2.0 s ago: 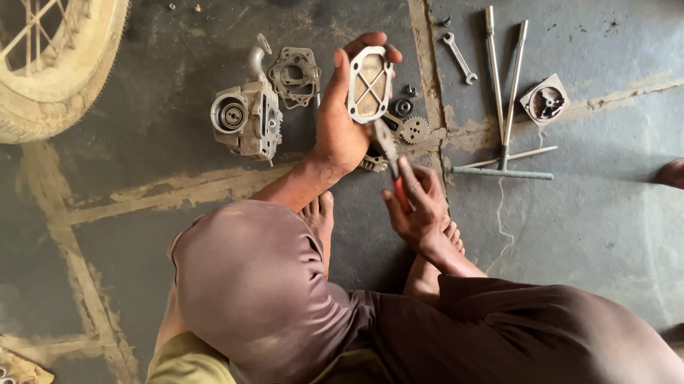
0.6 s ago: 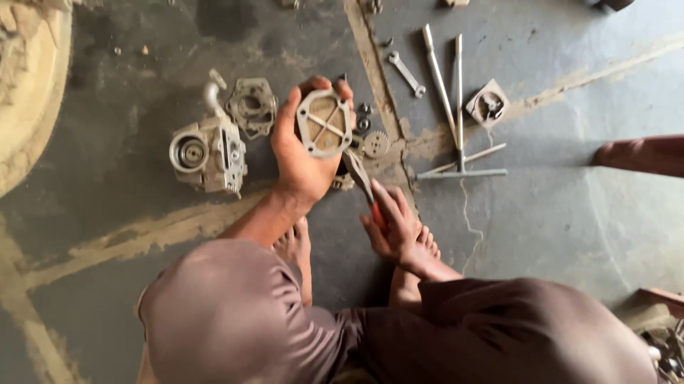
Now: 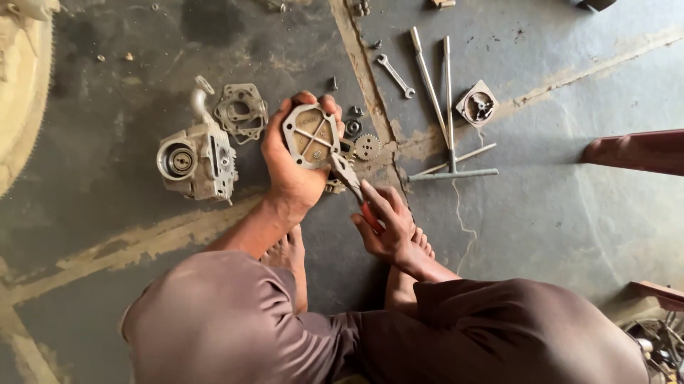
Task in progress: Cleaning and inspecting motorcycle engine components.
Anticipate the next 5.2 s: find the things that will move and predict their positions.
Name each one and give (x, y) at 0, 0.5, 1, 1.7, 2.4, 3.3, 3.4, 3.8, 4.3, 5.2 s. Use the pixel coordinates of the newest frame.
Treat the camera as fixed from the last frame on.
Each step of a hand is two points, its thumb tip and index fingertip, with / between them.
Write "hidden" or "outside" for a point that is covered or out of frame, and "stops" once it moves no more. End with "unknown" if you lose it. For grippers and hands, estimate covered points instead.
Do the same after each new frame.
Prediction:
metal engine cover with X-shaped ribs: (311, 137) (319, 138) (324, 138) (314, 130) (313, 131) (311, 126) (309, 126) (311, 127) (311, 124) (192, 104)
red-handled pliers: (358, 193) (373, 188) (370, 177) (357, 190) (357, 183) (353, 173) (350, 167) (352, 165) (342, 183) (431, 128)
left hand: (284, 104)/(310, 104) (295, 98)/(324, 104) (306, 101)/(333, 107) (276, 92)/(319, 100) (282, 98)/(318, 100) (280, 95)/(314, 98) (279, 93)/(313, 95) (283, 96)/(317, 98) (284, 97)/(316, 95) (142, 94)/(171, 64)
right hand: (357, 216)/(367, 185) (367, 212)/(382, 175) (366, 202)/(379, 164) (356, 215)/(364, 179) (355, 205)/(364, 169) (353, 194)/(363, 159) (352, 195)/(364, 157) (349, 193)/(364, 154) (341, 208)/(351, 168) (423, 155)/(451, 126)

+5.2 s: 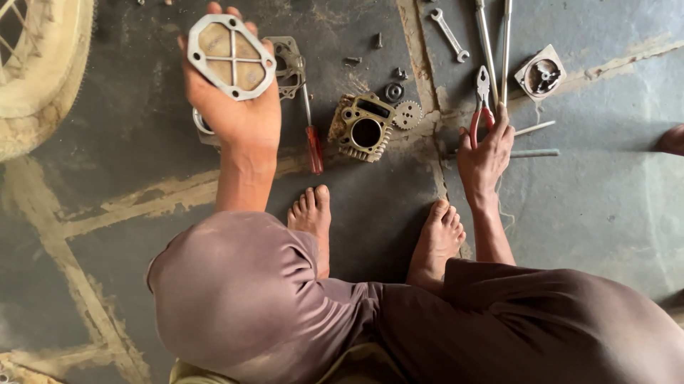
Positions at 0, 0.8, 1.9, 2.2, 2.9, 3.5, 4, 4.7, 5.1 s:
metal engine cover with X-shaped ribs: (231, 58) (255, 59) (283, 67) (285, 72) (285, 79) (285, 77) (318, 81) (319, 94) (318, 95)
silver open-end wrench: (449, 35) (449, 35) (449, 35) (449, 35) (447, 37) (437, 65) (396, 107) (377, 132) (372, 141)
left hand: (181, 42)/(211, 10) (210, 39)/(239, 13) (231, 34)/(281, 20) (241, 37)/(282, 29) (247, 45)/(283, 37) (241, 48)/(282, 36) (270, 45)/(317, 38) (281, 53)/(315, 52) (280, 53)/(315, 57)
right hand: (466, 133)/(504, 104) (395, 156)/(400, 141) (425, 114)/(440, 115) (445, 99)/(459, 93) (452, 62)/(445, 46) (438, 71)/(448, 67) (395, 127)/(396, 112) (381, 146)/(376, 143) (379, 153)/(379, 146)

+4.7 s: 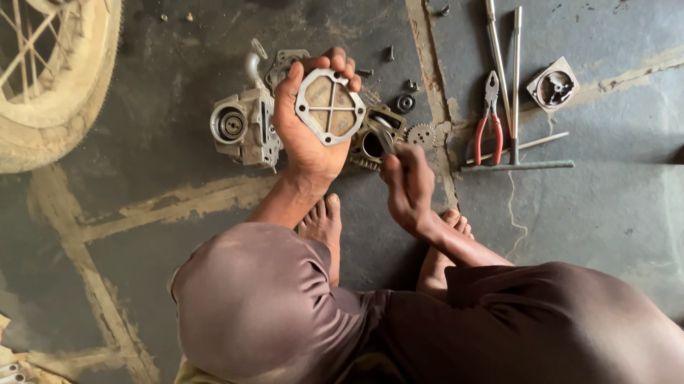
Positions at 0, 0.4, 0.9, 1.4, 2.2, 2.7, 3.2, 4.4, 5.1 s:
metal engine cover with X-shaped ribs: (330, 107) (330, 107) (332, 105) (337, 108) (331, 114) (337, 122) (336, 124) (349, 104) (346, 111)
silver open-end wrench: (388, 144) (384, 153) (388, 131) (383, 138) (391, 154) (381, 167) (369, 166) (390, 124) (387, 141)
left hand: (294, 67)/(327, 66) (293, 68)/(328, 71) (294, 68)/(329, 72) (312, 82)/(317, 71) (314, 94)/(309, 79) (330, 96)/(307, 94) (274, 85)/(312, 115) (319, 70)/(367, 50) (306, 76)/(363, 72)
right hand: (391, 157)/(387, 154) (389, 163)/(389, 157) (394, 142)/(397, 136) (391, 147)/(393, 145) (398, 165)/(398, 158) (384, 177)/(380, 175) (375, 174)/(371, 175) (389, 133)/(388, 111) (389, 153)/(389, 135)

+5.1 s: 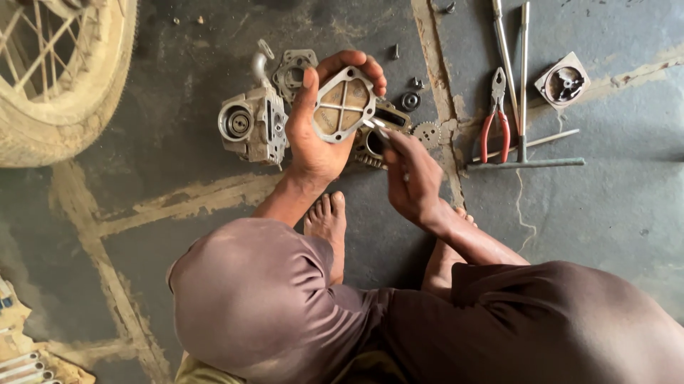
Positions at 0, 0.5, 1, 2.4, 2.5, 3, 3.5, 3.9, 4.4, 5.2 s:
metal engine cover with X-shaped ribs: (343, 106) (344, 104) (342, 103) (343, 101) (342, 96) (344, 99) (345, 102) (344, 99) (342, 96) (360, 85)
silver open-end wrench: (387, 137) (368, 152) (396, 142) (369, 152) (373, 147) (395, 132) (393, 134) (381, 130) (367, 139) (405, 133)
left hand: (304, 71)/(360, 67) (305, 73)/(357, 66) (304, 77)/(358, 71) (298, 73)/(356, 49) (299, 73)/(356, 51) (300, 75)/(357, 54) (300, 74)/(358, 53) (302, 76)/(357, 53) (277, 75)/(350, 54) (302, 66)/(375, 52)
right hand: (390, 149)/(390, 131) (370, 159)/(368, 147) (398, 149)/(393, 136) (372, 158)/(371, 149) (375, 151)/(372, 144) (397, 138)/(390, 132) (395, 141)/(391, 134) (383, 139)/(380, 132) (367, 147)/(368, 146) (400, 149)/(392, 125)

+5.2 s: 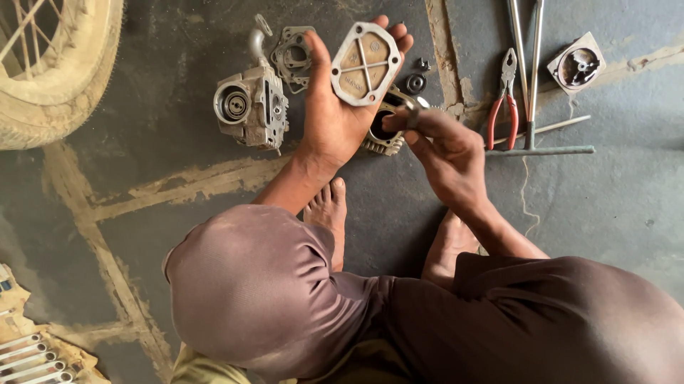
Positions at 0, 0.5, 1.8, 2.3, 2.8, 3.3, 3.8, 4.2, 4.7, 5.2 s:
silver open-end wrench: (413, 117) (401, 112) (408, 115) (414, 108) (408, 113) (403, 114) (401, 115) (413, 109) (395, 124) (404, 112)
left hand: (304, 43)/(382, 28) (330, 46)/(379, 28) (338, 48)/(382, 26) (336, 46)/(383, 27) (332, 44)/(382, 28) (334, 43)/(384, 28) (337, 46)/(384, 31) stops
right hand: (406, 135)/(399, 109) (400, 126)/(395, 116) (410, 130)/(407, 129) (415, 125)/(410, 124) (410, 129)/(407, 123) (409, 132)/(407, 127) (406, 127)/(404, 126) (414, 123)/(413, 127) (396, 135)/(398, 137) (404, 125)/(406, 129)

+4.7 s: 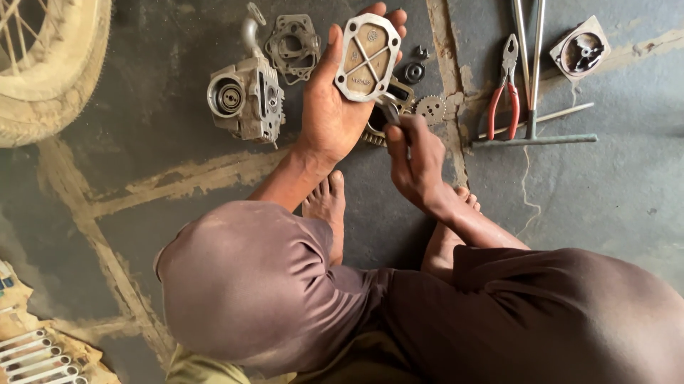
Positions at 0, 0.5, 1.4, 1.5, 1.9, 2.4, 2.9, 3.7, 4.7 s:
silver open-end wrench: (392, 116) (402, 104) (402, 103) (405, 99) (396, 107) (410, 113) (408, 114) (412, 102) (426, 129)
right hand: (393, 128)/(396, 130) (401, 117)/(403, 121) (401, 116)/(401, 120) (402, 112)/(403, 119) (399, 122)/(399, 127) (409, 122)/(406, 125) (406, 122)/(405, 124) (411, 117)/(405, 110) (422, 141)/(416, 133)

